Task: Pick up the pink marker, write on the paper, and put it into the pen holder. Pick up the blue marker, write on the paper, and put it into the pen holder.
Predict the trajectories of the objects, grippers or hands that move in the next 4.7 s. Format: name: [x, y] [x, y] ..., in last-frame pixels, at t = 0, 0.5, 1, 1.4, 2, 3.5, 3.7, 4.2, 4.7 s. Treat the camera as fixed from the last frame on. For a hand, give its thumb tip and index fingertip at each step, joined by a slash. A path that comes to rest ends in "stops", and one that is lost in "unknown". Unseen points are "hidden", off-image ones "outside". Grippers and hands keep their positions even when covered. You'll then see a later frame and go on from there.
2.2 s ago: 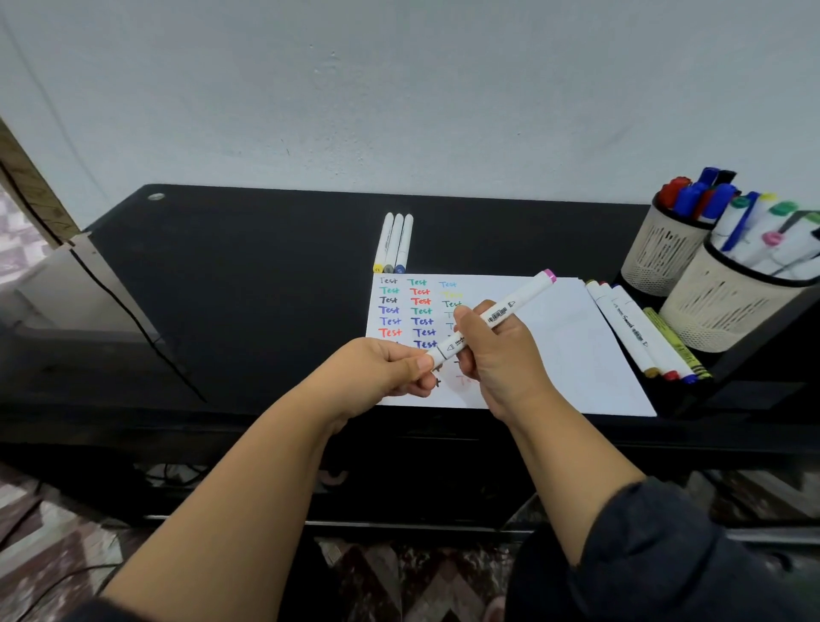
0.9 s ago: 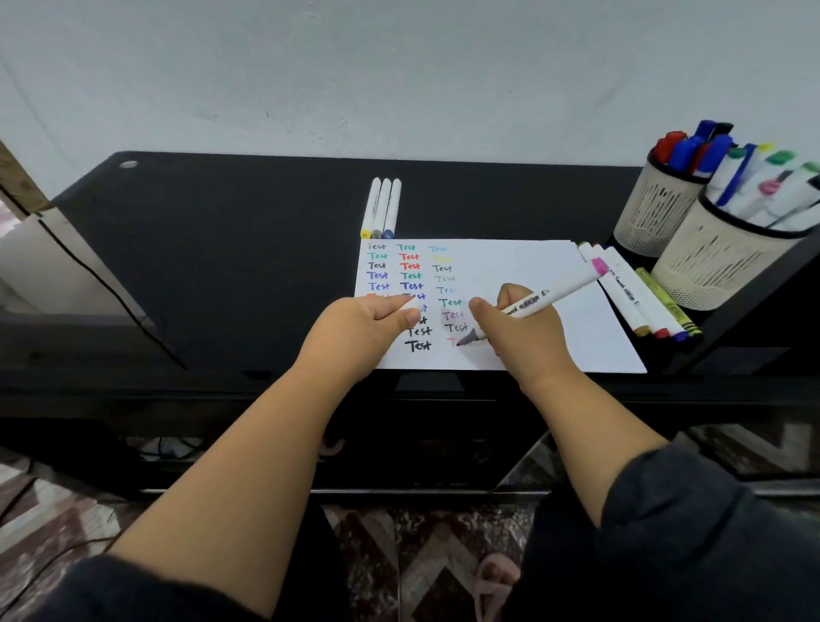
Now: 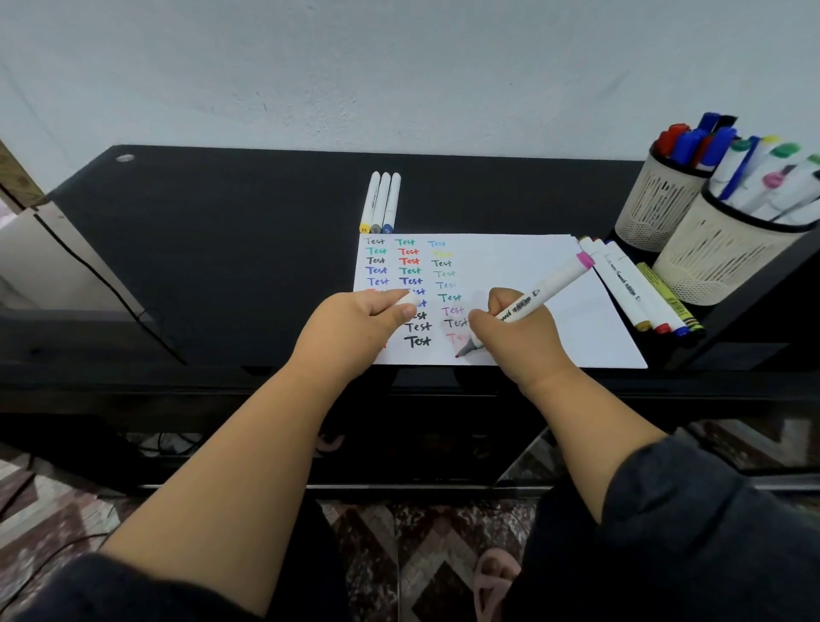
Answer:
white marker with pink ends: [529, 303] [543, 299] [554, 295] [565, 292] [596, 266] [537, 240] [484, 246] [524, 238] [628, 255]
left hand: [413, 301]/[409, 290] [418, 305]/[412, 291] [420, 305]/[414, 292] [421, 308]/[417, 294] [452, 324]/[459, 304] [437, 298]/[448, 284] [404, 282]/[413, 264] [421, 278]/[396, 235] [426, 299]/[402, 266]
right hand: [479, 313]/[509, 320] [486, 312]/[514, 320] [495, 310]/[520, 319] [501, 309]/[524, 316] [486, 275]/[519, 297] [474, 260]/[492, 279] [500, 263]/[517, 258] [505, 275]/[510, 271] [603, 286]/[603, 259]

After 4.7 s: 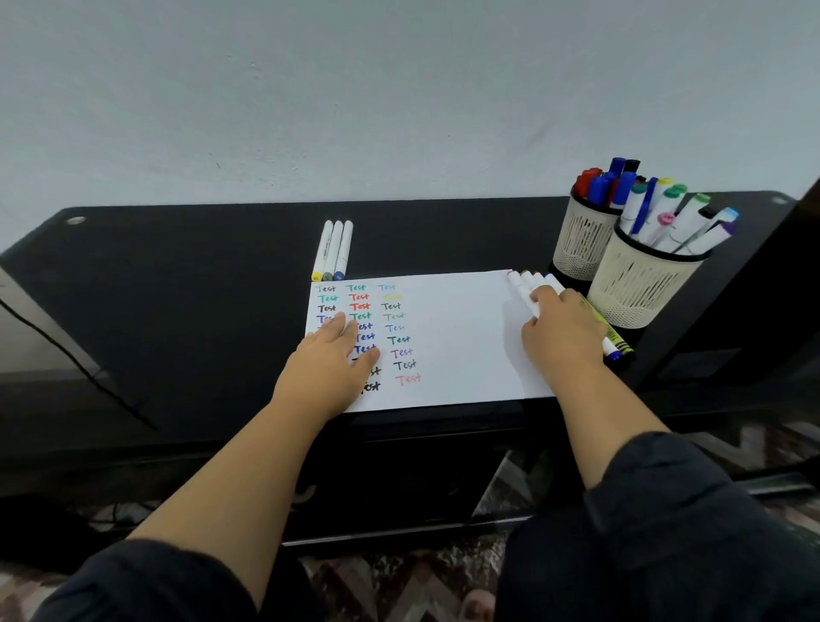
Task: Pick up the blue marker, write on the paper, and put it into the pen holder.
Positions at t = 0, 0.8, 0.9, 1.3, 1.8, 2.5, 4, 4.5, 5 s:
white marker with blue ends: [343, 250] [343, 250] [343, 250] [343, 250] [347, 248] [385, 251] [406, 310] [419, 302] [417, 306]
left hand: [375, 343]/[352, 312] [373, 344]/[344, 312] [371, 342]/[339, 310] [359, 336]/[335, 302] [350, 332]/[331, 296] [351, 331]/[325, 287] [356, 322]/[355, 295] [359, 336]/[357, 314] [367, 326]/[368, 313]
right hand: [541, 318]/[540, 293] [521, 304]/[519, 280] [505, 291]/[504, 272] [396, 258]/[380, 236] [366, 258]/[335, 249] [392, 260]/[391, 240] [417, 306]/[438, 293] [386, 292]/[382, 312] [385, 297]/[387, 319]

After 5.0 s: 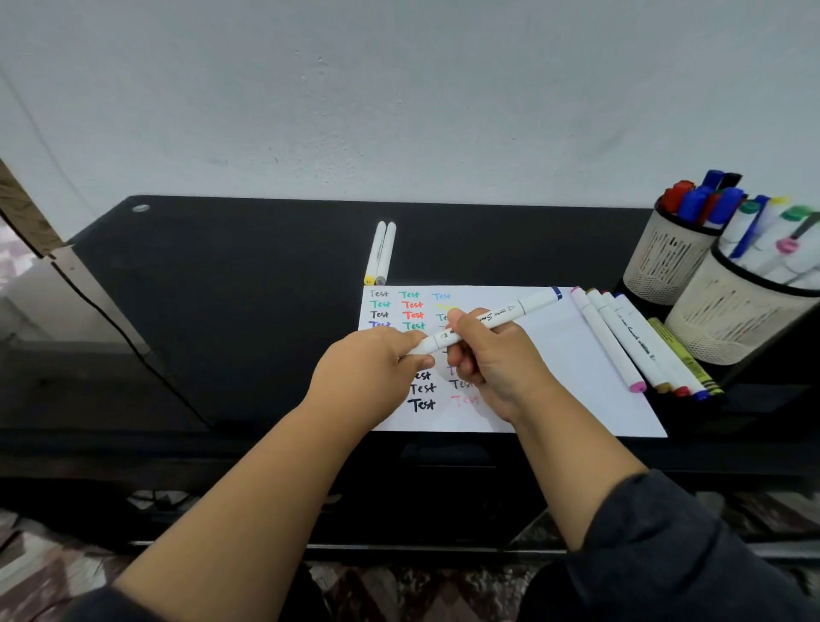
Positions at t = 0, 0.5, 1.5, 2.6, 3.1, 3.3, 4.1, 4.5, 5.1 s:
white marker with blue ends: [484, 323] [492, 329] [553, 373] [542, 380] [551, 376] [548, 378] [554, 375] [562, 371] [584, 364]
left hand: [427, 341]/[426, 325] [432, 360]/[433, 367] [414, 373]/[403, 343] [420, 374]/[413, 347] [423, 377]/[416, 349] [424, 377]/[415, 349] [422, 375]/[412, 349] [422, 377]/[412, 348] [423, 373]/[417, 344]
right hand: [449, 310]/[450, 335] [455, 321]/[459, 341] [490, 355]/[526, 382] [485, 382]/[518, 392] [493, 373]/[526, 388] [492, 377]/[523, 390] [501, 377]/[536, 388] [512, 373]/[541, 384] [522, 352]/[557, 372]

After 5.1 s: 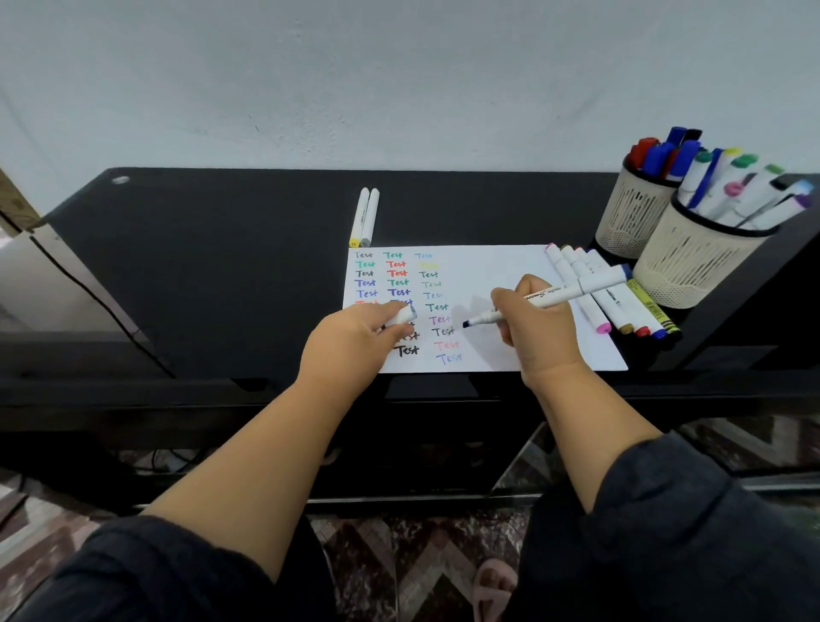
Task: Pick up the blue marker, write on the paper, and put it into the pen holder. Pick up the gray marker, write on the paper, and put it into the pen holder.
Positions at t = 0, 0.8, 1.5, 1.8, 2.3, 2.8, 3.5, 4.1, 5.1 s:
white marker with blue ends: [551, 298] [521, 289] [488, 284] [481, 284] [458, 267] [506, 230] [788, 205] [745, 177] [744, 197]
left hand: [407, 318]/[401, 294] [439, 329]/[441, 299] [427, 316]/[425, 291] [420, 308]/[417, 288] [409, 295]/[405, 274] [462, 249]/[460, 207] [542, 295]/[521, 264] [535, 299]/[520, 265] [520, 290]/[505, 263]
right hand: [498, 296]/[528, 309] [463, 282]/[493, 301] [446, 271]/[484, 290] [440, 274]/[473, 290] [462, 251]/[479, 266] [513, 245]/[504, 228] [755, 201]/[766, 186] [726, 164]/[747, 160] [698, 162]/[702, 157]

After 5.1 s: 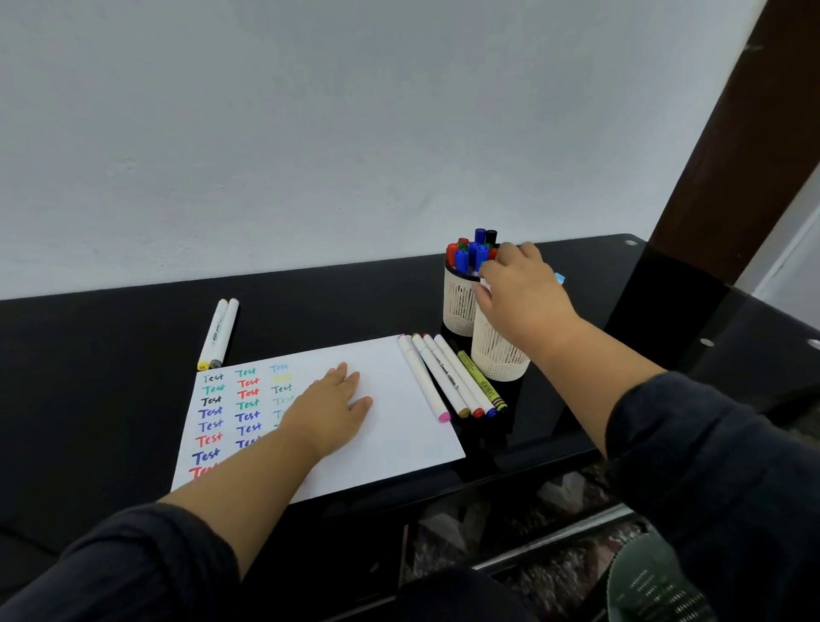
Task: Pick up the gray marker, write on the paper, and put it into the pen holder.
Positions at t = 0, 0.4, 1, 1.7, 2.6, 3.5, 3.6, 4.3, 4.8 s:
white marker with gray ends: [224, 333] [224, 333] [224, 333] [243, 328] [300, 358] [300, 399] [301, 398] [342, 360] [353, 314]
left hand: [366, 392]/[355, 364] [281, 401]/[275, 372] [228, 409]/[230, 377] [223, 411]/[226, 377] [240, 406]/[238, 376] [259, 454]/[266, 455] [256, 454]/[260, 470] [230, 425]/[239, 408] [247, 379]/[244, 360]
right hand: [475, 274]/[482, 265] [411, 306]/[419, 298] [260, 322]/[250, 307] [258, 342]/[228, 334] [311, 329]/[311, 338] [283, 385]/[274, 407] [283, 384]/[275, 408] [313, 346]/[320, 366] [305, 322]/[324, 331]

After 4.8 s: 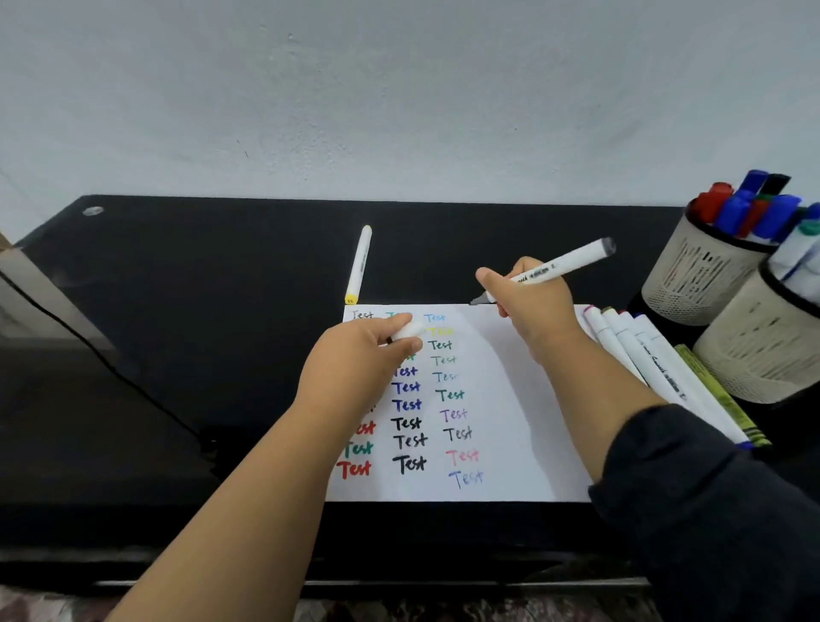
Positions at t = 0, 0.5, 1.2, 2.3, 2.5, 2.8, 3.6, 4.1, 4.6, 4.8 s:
white marker with gray ends: [545, 271] [522, 284] [536, 281] [539, 281] [539, 280] [542, 275] [510, 332] [515, 339] [507, 342] [507, 346]
left hand: [416, 331]/[409, 305] [413, 330]/[403, 307] [416, 333]/[407, 308] [417, 334]/[410, 309] [418, 336]/[409, 310] [417, 336]/[409, 312] [445, 383]/[454, 356] [444, 378]/[454, 379] [436, 372]/[444, 389] [437, 372]/[446, 392]
right hand: [482, 270]/[511, 287] [474, 283]/[499, 299] [491, 288]/[514, 295] [501, 290]/[522, 298] [500, 293]/[520, 297] [494, 282]/[515, 289] [447, 320]/[477, 343] [471, 317]/[486, 344] [459, 327]/[472, 348] [457, 326]/[468, 352]

